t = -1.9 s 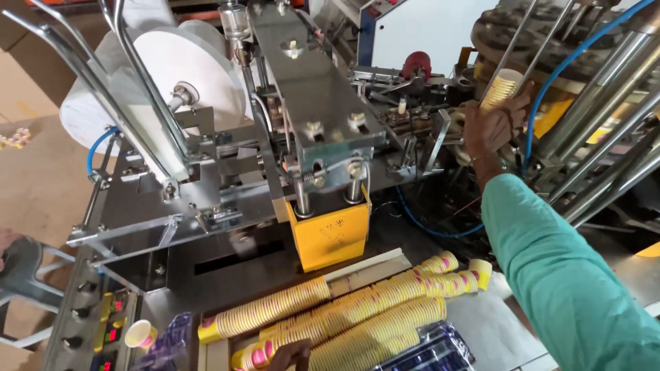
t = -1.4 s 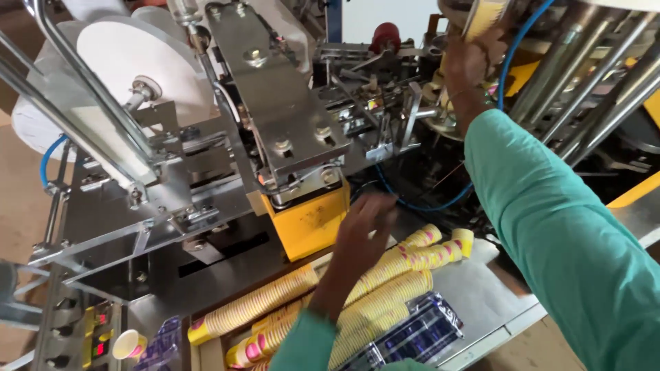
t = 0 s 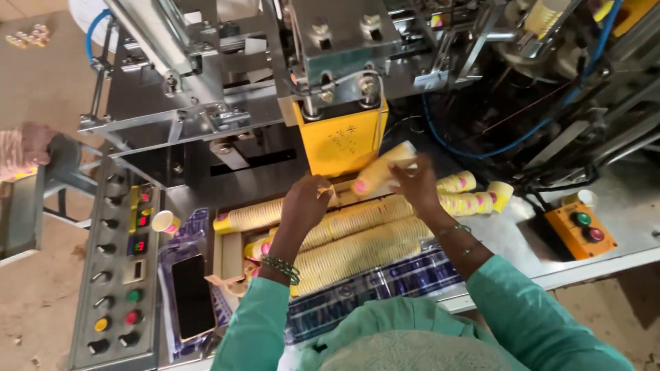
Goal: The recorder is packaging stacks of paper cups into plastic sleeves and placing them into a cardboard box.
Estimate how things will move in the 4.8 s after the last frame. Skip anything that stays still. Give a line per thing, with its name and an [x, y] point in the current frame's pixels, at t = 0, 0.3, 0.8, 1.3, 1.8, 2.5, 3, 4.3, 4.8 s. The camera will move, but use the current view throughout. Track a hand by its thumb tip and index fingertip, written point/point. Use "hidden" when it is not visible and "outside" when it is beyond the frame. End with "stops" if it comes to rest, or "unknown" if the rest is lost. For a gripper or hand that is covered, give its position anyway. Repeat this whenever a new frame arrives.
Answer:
short stack of yellow paper cups: [384, 170] [348, 193] [321, 188] [346, 184] [366, 200] stops
clear plastic sleeve with purple print: [373, 289] [373, 289] [373, 289] [373, 289] [373, 289] [375, 282] [368, 242] [373, 229] [359, 217]
left hand: [331, 192]/[327, 185] [315, 199]/[312, 196] [326, 199]/[319, 188] [323, 202]/[315, 186] [339, 313]/[332, 304] [359, 288]/[350, 275] [284, 280]/[279, 273] [310, 235]/[308, 225] [280, 234]/[280, 234]
right hand: [403, 174]/[405, 159] [371, 181]/[368, 187] [335, 206]/[325, 183] [353, 195]/[351, 177] [423, 289]/[424, 277] [395, 290]/[394, 259] [468, 213]/[461, 207] [324, 230]/[332, 230] [321, 243]/[331, 243]

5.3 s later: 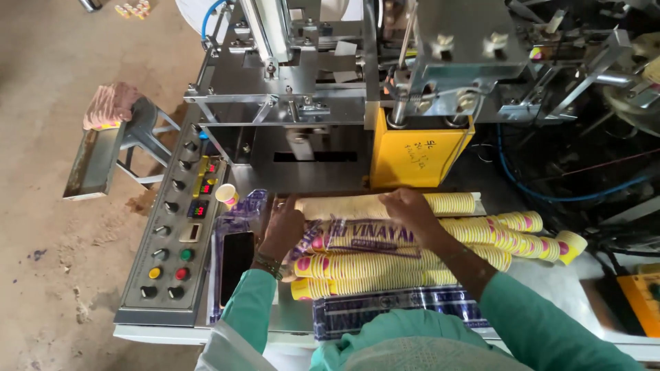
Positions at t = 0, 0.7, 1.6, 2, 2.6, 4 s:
medium stack of yellow paper cups: [340, 207] [437, 268] [402, 288] [392, 220] [456, 264] [459, 312]
clear plastic sleeve with purple print: [356, 235] [389, 254] [392, 237] [397, 221] [457, 260] [453, 300]
left hand: [300, 222]/[298, 224] [389, 215]/[397, 210] [408, 315]/[410, 306] [488, 306]/[495, 290] [459, 259]/[466, 228] [433, 234]/[427, 202]
right hand: [385, 202]/[391, 206] [431, 223]/[430, 177] [440, 370]/[423, 306] [438, 251]/[440, 214] [507, 274]/[498, 271] [451, 225]/[444, 213]

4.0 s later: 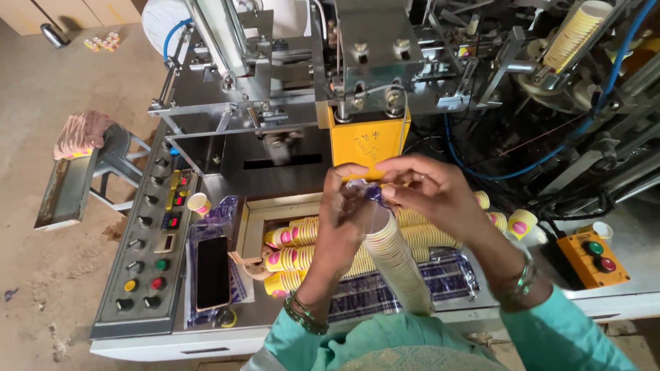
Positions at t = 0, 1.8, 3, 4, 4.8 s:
long stack of yellow paper cups: [356, 247] [356, 247] [422, 207] [390, 185] [418, 187]
left hand: [374, 201]/[365, 173] outside [349, 236]/[341, 208] [356, 186]/[356, 181] [356, 264]/[358, 254]

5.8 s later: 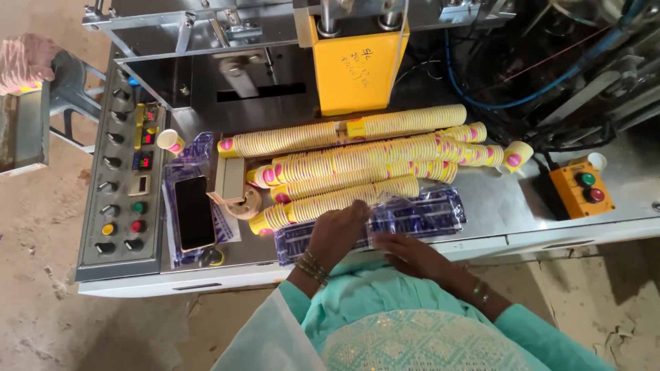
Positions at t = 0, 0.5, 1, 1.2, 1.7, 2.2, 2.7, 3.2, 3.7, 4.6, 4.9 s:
short stack of yellow paper cups: [276, 140] [276, 140] [276, 140] [276, 140] [276, 140] [276, 140] [276, 140] [298, 160] [349, 211] [298, 149] [262, 122]
clear plastic sleeve with purple print: [382, 218] [361, 244] [370, 240] [378, 233] [366, 220] [367, 216] [278, 192] [261, 226] [288, 186] [300, 148] [270, 123]
left hand: [369, 217]/[361, 213] [345, 257]/[341, 248] [345, 253]/[339, 237] [307, 230]/[306, 222] [352, 213]/[333, 220] [334, 185]/[340, 172] [235, 150]/[230, 152] [263, 167]/[263, 162] [255, 91]/[249, 74] [379, 179]/[377, 165] [374, 183]/[378, 144]
right hand: [390, 259]/[382, 248] [397, 243]/[389, 214] [397, 234]/[387, 212] [430, 218]/[420, 208] [349, 200]/[356, 192] [353, 185]/[359, 187] [314, 136]/[318, 131] [330, 188]/[314, 143] [319, 174]/[300, 118] [379, 177]/[373, 145] [345, 133]/[354, 120]

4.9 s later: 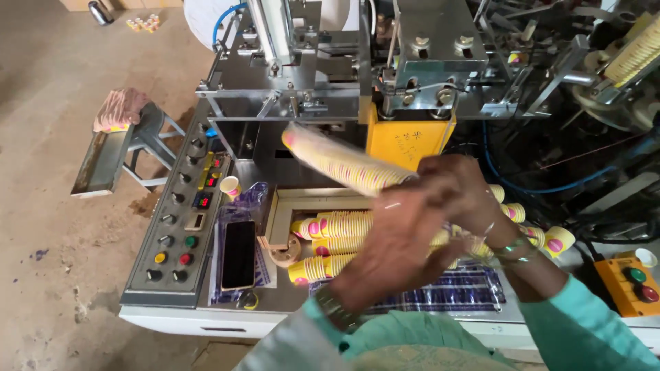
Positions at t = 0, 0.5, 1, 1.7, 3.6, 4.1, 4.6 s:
short stack of yellow paper cups: [351, 168] [420, 220] [493, 290] [535, 198] [288, 267] outside hidden
clear plastic sleeve with purple print: [356, 170] [423, 219] [489, 287] [534, 201] [295, 265] outside hidden
left hand: [445, 233]/[457, 200] [416, 228]/[430, 193] [460, 222]/[464, 217] [405, 184]/[414, 178] [324, 311]/[303, 291] outside [320, 248]/[318, 240]
right hand: [415, 190]/[423, 181] [468, 221]/[456, 220] [458, 187]/[445, 182] [436, 204]/[428, 203] [471, 181]/[487, 166] unknown

